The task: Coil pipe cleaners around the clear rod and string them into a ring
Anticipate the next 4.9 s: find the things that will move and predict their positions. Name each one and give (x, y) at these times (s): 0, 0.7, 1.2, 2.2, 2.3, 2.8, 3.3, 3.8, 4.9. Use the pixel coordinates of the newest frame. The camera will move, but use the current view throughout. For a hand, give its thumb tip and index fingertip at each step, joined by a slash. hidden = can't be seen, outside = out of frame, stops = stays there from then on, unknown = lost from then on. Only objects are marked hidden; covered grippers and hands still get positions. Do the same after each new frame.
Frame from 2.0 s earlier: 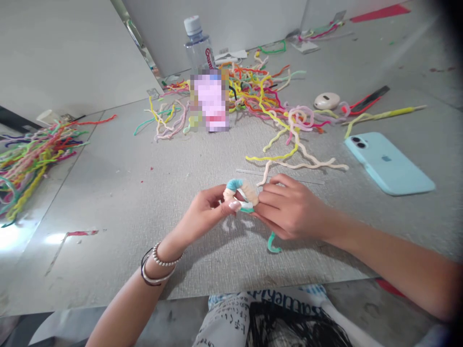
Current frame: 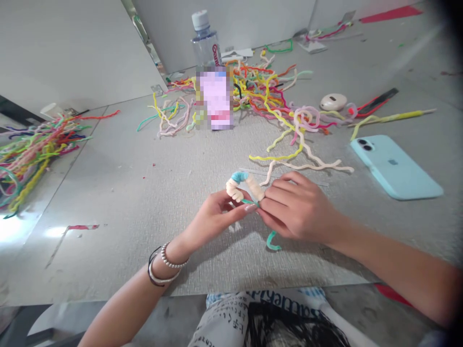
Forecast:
cream and blue coil ring on a green pipe cleaner: (244, 187) (238, 185) (241, 183) (236, 188) (242, 183) (248, 187) (241, 194) (232, 184) (256, 198)
left hand: (254, 205)/(249, 206) (250, 200)/(246, 203) (252, 197)/(253, 202) (266, 224)/(267, 216) (264, 219)/(263, 213) (247, 207)/(251, 213) (262, 210)/(250, 210) (245, 193)/(237, 210) (250, 210)/(246, 226)
right hand: (258, 206)/(268, 211) (255, 213)/(252, 210) (254, 203)/(256, 214) (253, 205)/(249, 209) (253, 205)/(250, 210) (258, 203)/(257, 210) (258, 207)/(261, 215) (258, 205)/(266, 215) (248, 213)/(245, 199)

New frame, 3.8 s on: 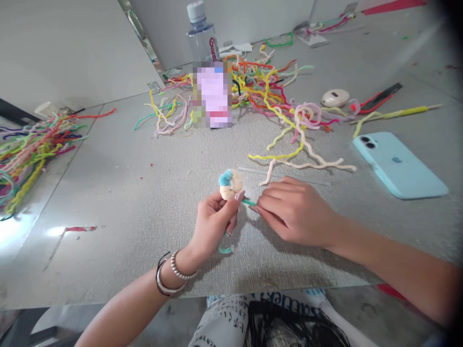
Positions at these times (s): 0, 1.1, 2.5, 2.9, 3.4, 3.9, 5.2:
cream and blue coil ring on a green pipe cleaner: (231, 185) (256, 199) (259, 199) (260, 193) (258, 195) (262, 203) (259, 205)
left hand: (244, 194)/(236, 212) (250, 212)/(246, 228) (250, 212)/(240, 231) (257, 217)/(251, 236) (258, 219)/(244, 242) (254, 233)/(241, 252) (242, 228)/(243, 241)
right hand: (258, 206)/(266, 216) (247, 215)/(244, 200) (252, 221)/(251, 211) (251, 209)/(254, 205) (248, 200)/(254, 207) (254, 212)/(252, 212) (244, 223)/(251, 224)

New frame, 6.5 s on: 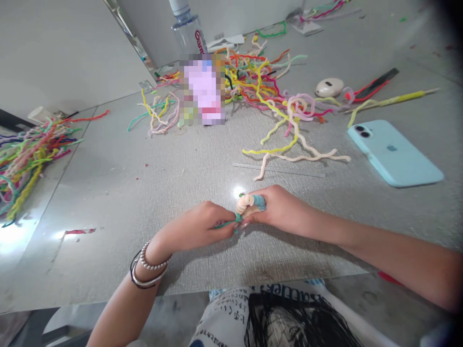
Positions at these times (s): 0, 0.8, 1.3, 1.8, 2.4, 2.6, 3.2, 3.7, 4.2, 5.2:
cream and blue coil ring on a green pipe cleaner: (250, 204) (248, 205) (254, 213) (255, 213) (256, 210) (256, 210) (258, 199) (255, 192) (255, 196) (258, 185)
left hand: (235, 226)/(224, 238) (236, 231)/(228, 246) (236, 240)/(234, 256) (235, 236)/(225, 250) (230, 232)/(217, 248) (229, 233)/(215, 248) (231, 219)/(226, 236) (230, 206)/(236, 209) (236, 203)/(227, 213) (223, 198)/(211, 214)
right hand: (241, 222)/(240, 219) (244, 228)/(238, 218) (243, 236)/(239, 234) (241, 219)/(246, 231) (244, 204)/(253, 220) (245, 205)/(253, 219) (245, 190)/(254, 205) (246, 182)/(240, 196) (244, 197)/(241, 197) (248, 197)/(248, 192)

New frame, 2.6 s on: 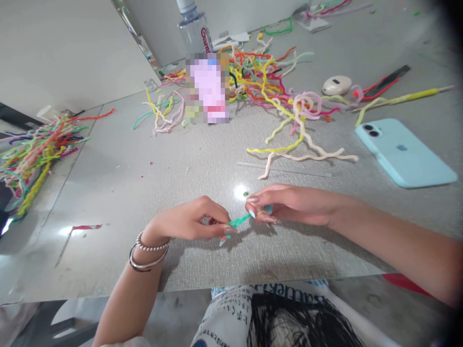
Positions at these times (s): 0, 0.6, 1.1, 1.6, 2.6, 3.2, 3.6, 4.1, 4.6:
cream and blue coil ring on a green pipe cleaner: (260, 209) (263, 198) (260, 191) (260, 195) (263, 184) (266, 181) stops
left hand: (233, 231)/(219, 246) (236, 217)/(230, 234) (234, 204)/(240, 208) (240, 201)/(231, 212) (228, 196)/(216, 212) (223, 197)/(211, 213) (219, 196)/(206, 213) (219, 196)/(204, 212) (217, 195)/(200, 210)
right hand: (250, 204)/(258, 218) (250, 188)/(259, 203) (251, 181)/(244, 195) (249, 195)/(245, 195) (253, 196)/(253, 191) (255, 193)/(257, 188) (257, 193)/(259, 188) (257, 189)/(259, 185) (258, 189)/(260, 183)

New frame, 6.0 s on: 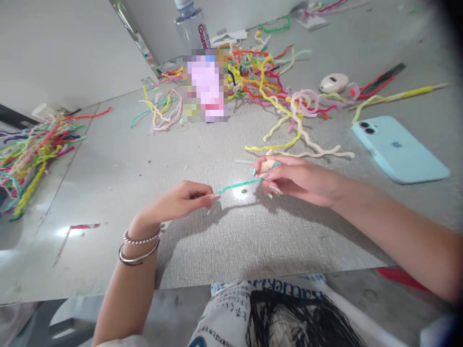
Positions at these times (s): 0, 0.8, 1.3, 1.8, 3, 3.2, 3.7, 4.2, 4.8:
cream and blue coil ring on a green pipe cleaner: (269, 168) (256, 191) (257, 187) (259, 186) (257, 181) (258, 181) (257, 179) (256, 181) (257, 186)
left hand: (220, 198)/(205, 212) (241, 182)/(250, 205) (241, 184)/(246, 202) (243, 191)/(242, 212) (240, 190)/(235, 199) (240, 189)/(236, 199) (248, 195)/(241, 203) (250, 199)/(247, 210) (253, 197)/(245, 216)
right hand: (262, 177)/(259, 174) (244, 201)/(243, 198) (250, 199)/(246, 196) (254, 192)/(251, 194) (248, 182)/(250, 188) (249, 183)/(252, 188) (249, 178)/(251, 185) (249, 183)/(251, 188) (254, 197)/(244, 175)

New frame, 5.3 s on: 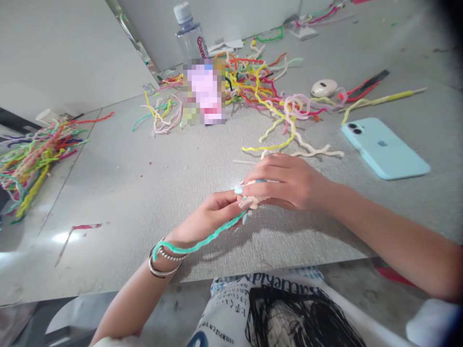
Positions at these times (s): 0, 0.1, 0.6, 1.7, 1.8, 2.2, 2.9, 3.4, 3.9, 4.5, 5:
cream and blue coil ring on a green pipe cleaner: (252, 196) (254, 198) (258, 190) (252, 181) (252, 179) (251, 185) (248, 193) (249, 193) (252, 191) (246, 191) (247, 197)
left hand: (255, 201)/(246, 220) (257, 205)/(243, 223) (250, 197)/(247, 219) (238, 193)/(235, 209) (238, 192)/(233, 210) (239, 197)/(235, 210) (240, 198)/(233, 209) (240, 196)/(233, 208) (240, 193)/(235, 206) (232, 183)/(226, 213) (241, 189)/(240, 208)
right hand: (255, 204)/(244, 200) (257, 205)/(246, 202) (256, 190)/(247, 197) (238, 191)/(244, 187) (239, 188)/(246, 185) (242, 194)/(237, 194) (237, 189)/(246, 193) (239, 189)/(248, 193) (244, 183)/(254, 191) (245, 216)/(246, 206) (244, 211)/(249, 208)

